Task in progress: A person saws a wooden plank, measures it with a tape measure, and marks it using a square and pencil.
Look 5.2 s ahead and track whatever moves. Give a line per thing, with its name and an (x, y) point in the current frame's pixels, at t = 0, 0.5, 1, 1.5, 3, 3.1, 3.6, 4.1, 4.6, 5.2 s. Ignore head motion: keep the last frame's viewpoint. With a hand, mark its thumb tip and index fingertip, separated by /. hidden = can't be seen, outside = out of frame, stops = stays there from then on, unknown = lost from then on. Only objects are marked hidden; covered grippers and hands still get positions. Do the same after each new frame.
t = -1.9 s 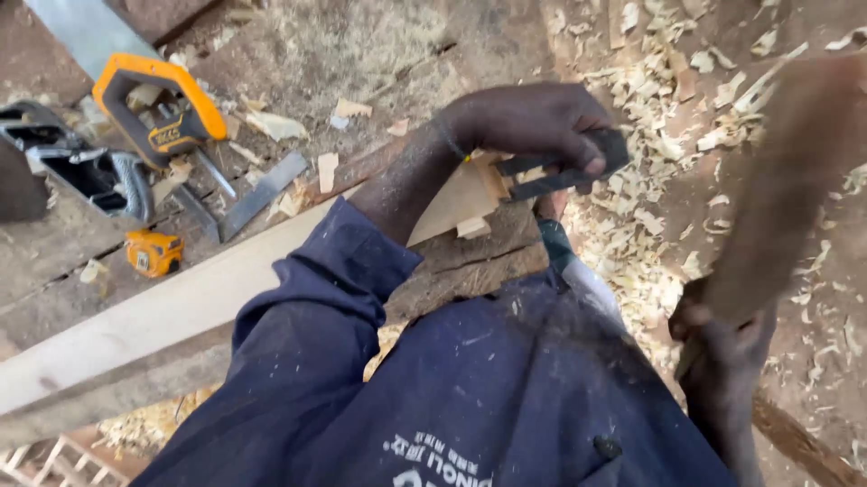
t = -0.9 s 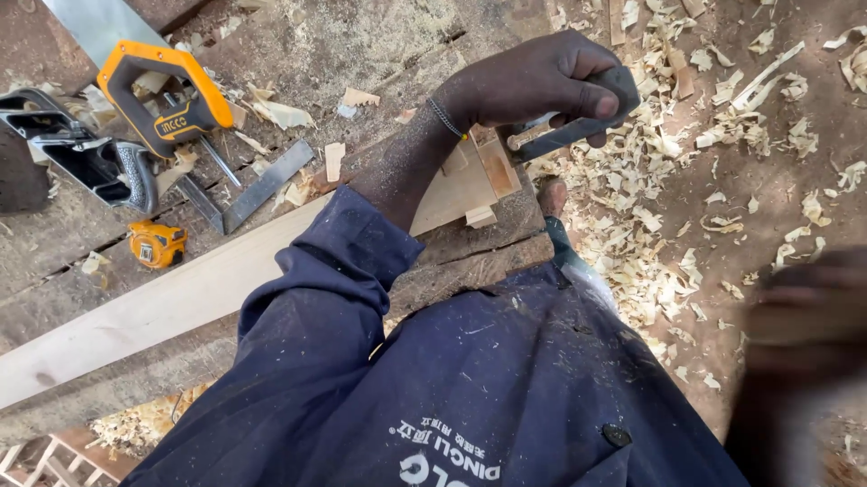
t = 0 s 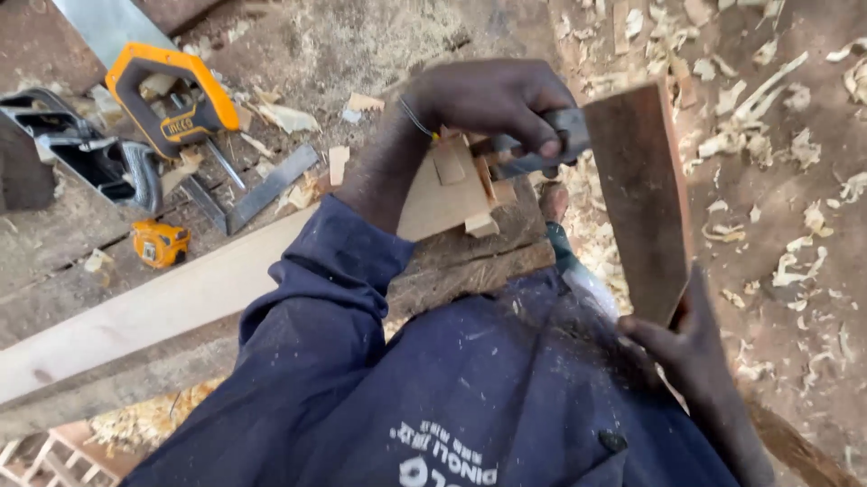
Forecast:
hand saw with orange and black handle: (130, 49) (130, 49) (130, 49) (130, 49) (130, 49) (130, 49) outside (725, 255) (638, 284) (633, 269)
flat slotted steel plane blade: (542, 149) (560, 159) (562, 181) (553, 183) (284, 84) stops
reddish-brown wooden block: (642, 203) (801, 196) (657, 229) (677, 218) outside outside stops
left hand: (553, 167)/(548, 166) (589, 158)/(591, 163) (603, 187)/(601, 183) (589, 189)/(573, 182) (404, 255)/(354, 171) (396, 249)/(350, 178) (400, 241)/(365, 178) (488, 215)/(427, 146) (475, 202)/(412, 118) (470, 202)/(413, 118)
right hand: (610, 324)/(653, 268) (711, 304)/(745, 283) (625, 338)/(668, 289) (643, 326)/(677, 285) (249, 41)/outside (207, 72)/(168, 41) (197, 37)/(154, 14) (721, 360)/(708, 376) (656, 387)/(659, 389) (652, 350)/(652, 352)

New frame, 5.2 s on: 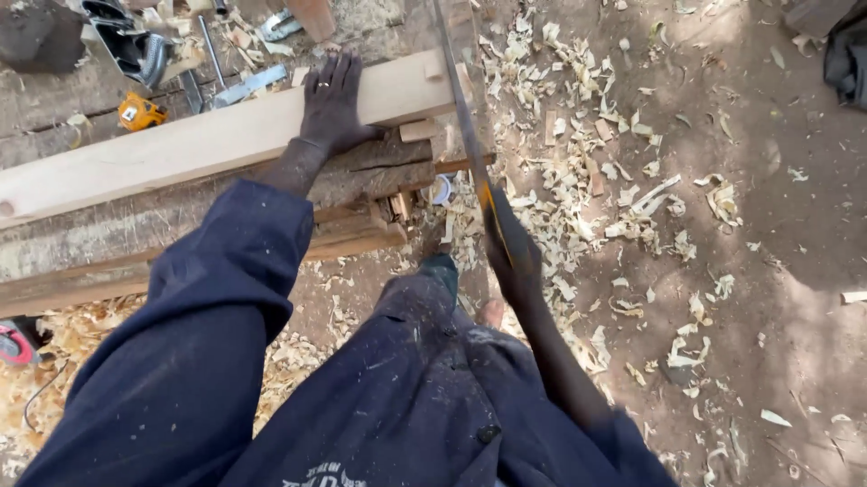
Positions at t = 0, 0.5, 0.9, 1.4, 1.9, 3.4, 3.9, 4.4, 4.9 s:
long pale wooden plank: (203, 145) (203, 145) (203, 145) (203, 145) (112, 175) (287, 218) (229, 198) (80, 175) (81, 174)
hand saw with orange and black handle: (477, 162) (487, 110) (498, 134) (477, 157) outside (265, 10) stops
metal hand plane: (130, 46) (130, 46) (130, 46) (130, 46) (130, 46) (130, 46) (130, 46) (143, 20) (200, 15)
left hand: (388, 135)/(358, 60) (387, 133)/(360, 59) (389, 134)/(360, 59) (391, 135)/(362, 59) (381, 103)/(380, 83) (120, 245)/(161, 206) (146, 198)/(161, 197) (152, 42)/(158, 47) (230, 48)/(234, 50)
right hand: (487, 229)/(485, 225) (502, 177)/(510, 193) (507, 217)/(503, 246) (498, 242)/(502, 262) (278, 55)/(268, 7) (706, 226)/(724, 220) (550, 133)/(559, 137) (401, 63)/(422, 70) (297, 71)/(300, 41)

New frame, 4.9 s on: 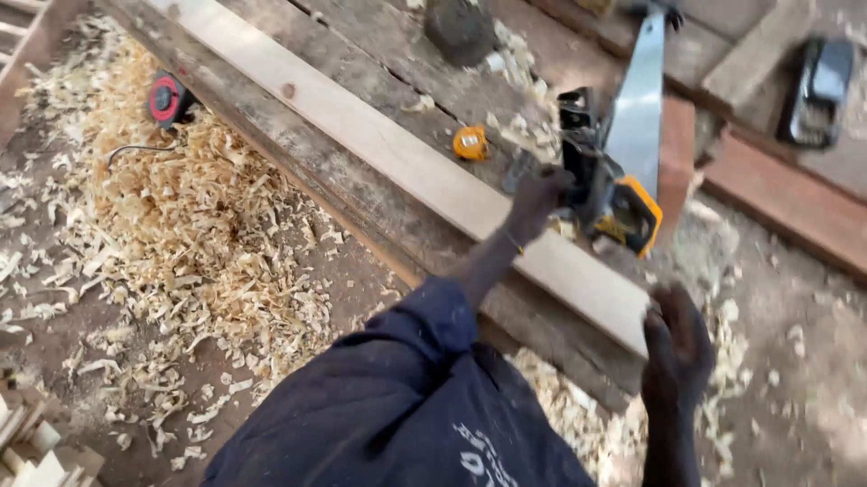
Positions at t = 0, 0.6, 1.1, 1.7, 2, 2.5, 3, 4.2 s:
long pale wooden plank: (400, 160) (453, 193) stops
metal hand plane: (583, 152) (749, 443) (659, 420) (667, 405) (681, 394) (664, 409) (663, 413) (708, 343)
left hand: (572, 181)/(570, 183) (587, 342)/(623, 283) (568, 318)/(601, 254) (560, 314)/(599, 255) (566, 320)/(595, 256) (570, 321)/(599, 255) stops
right hand: (647, 316)/(666, 294) (781, 473)/(788, 446) (642, 457)/(654, 429) (657, 435)/(666, 415) (663, 426)/(668, 404) (647, 439)/(656, 416) (641, 444)/(656, 422) (678, 378)/(692, 362)

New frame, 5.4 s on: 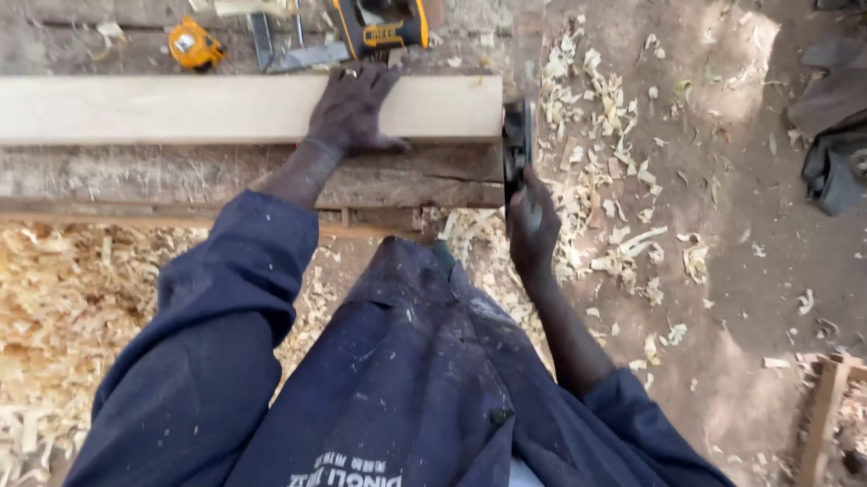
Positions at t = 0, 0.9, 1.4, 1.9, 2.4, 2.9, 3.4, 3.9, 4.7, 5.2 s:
long pale wooden plank: (230, 110) (230, 110) (230, 110) (230, 110) (230, 110) (230, 110) (230, 110) (230, 110) (142, 160) (270, 273)
hand saw with orange and black handle: (381, 19) (381, 19) (381, 19) outside (548, 115) (520, 173) (526, 169) outside outside outside
metal hand plane: (516, 149) outside outside outside stops
left hand: (411, 149)/(396, 65) (402, 144)/(394, 63) (407, 134)/(393, 72) (411, 149)/(397, 65) (410, 151)/(397, 62) (413, 150)/(401, 66) (415, 147)/(405, 60) (410, 141)/(402, 59) (353, 155)/(348, 145) (181, 260)/(239, 212)
right hand: (518, 189)/(526, 164) (503, 21)/outside outside (396, 31)/(392, 6) (582, 179)/(557, 168) (557, 235)/(543, 216) (561, 228)/(544, 213) (572, 42)/(541, 26) (443, 181)/(443, 147) (547, 335)/(544, 284)

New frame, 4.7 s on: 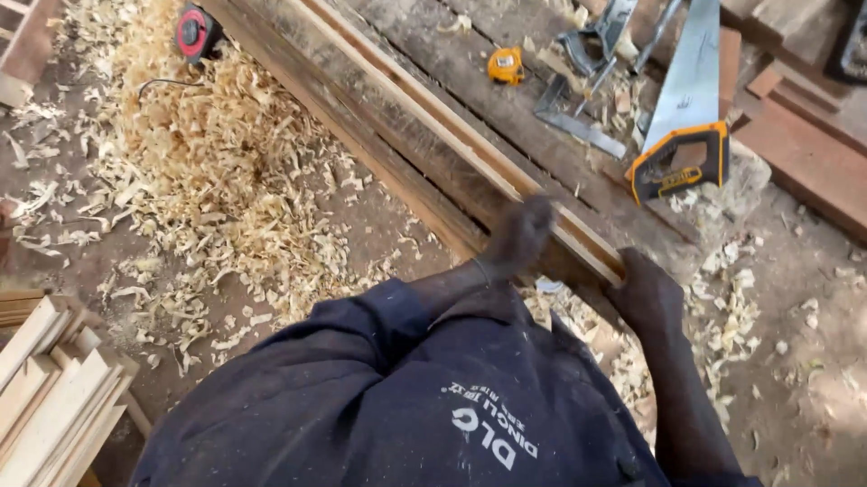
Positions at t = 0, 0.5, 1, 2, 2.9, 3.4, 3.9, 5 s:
long pale wooden plank: (433, 115) (451, 226) (458, 249) (566, 203) (606, 258) (554, 178) (511, 179) (438, 96)
orange tape measure: (505, 65) (505, 65) (505, 65) (505, 65) (505, 65) (505, 65) (505, 65) (551, 85)
left hand: (553, 214)/(554, 204) (396, 190)/(452, 189) (399, 247)/(441, 221) (512, 250)/(566, 221) (569, 298)/(539, 258) (555, 232)/(540, 166) (524, 184)/(508, 145) (547, 65)/(549, 69)
right hand: (600, 282)/(618, 258) (601, 466)/(627, 424) (566, 467)/(570, 436) (551, 435)/(628, 403) unknown

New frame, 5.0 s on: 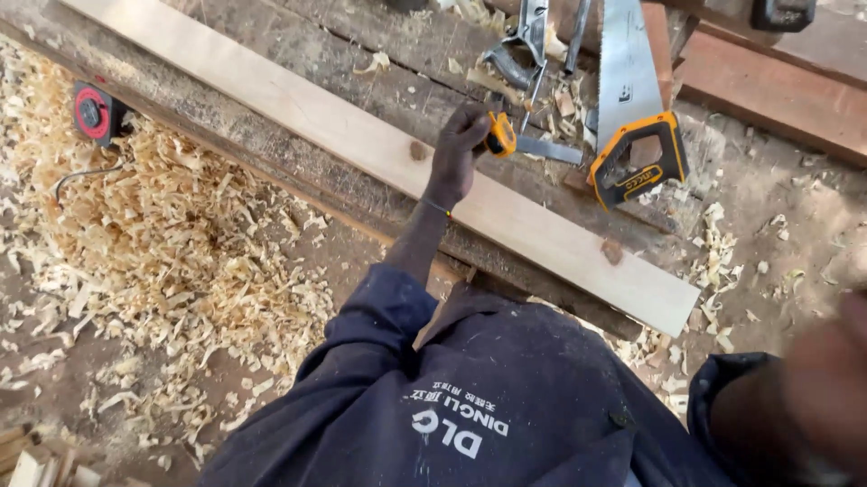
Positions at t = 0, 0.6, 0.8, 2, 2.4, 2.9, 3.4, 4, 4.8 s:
orange tape measure: (499, 133) (484, 205) (483, 194) (663, 256) (501, 192) (460, 165) (558, 233) (720, 332) (751, 347)
thin grey pencil: (532, 97) (537, 92) (551, 97) hidden hidden (467, 122) (573, 200) (848, 336) (775, 304)
left hand: (489, 115)/(492, 116) (480, 156)/(487, 165) (465, 157)/(471, 161) (288, 86)/(295, 87) (315, 88)/(327, 88) (311, 84)/(321, 84) (491, 179)/(496, 182) (693, 300)/(693, 301) (713, 342)/(696, 339)
right hand: (758, 244)/(796, 252) (530, 124)/(538, 131) (533, 124)/(535, 130) unknown

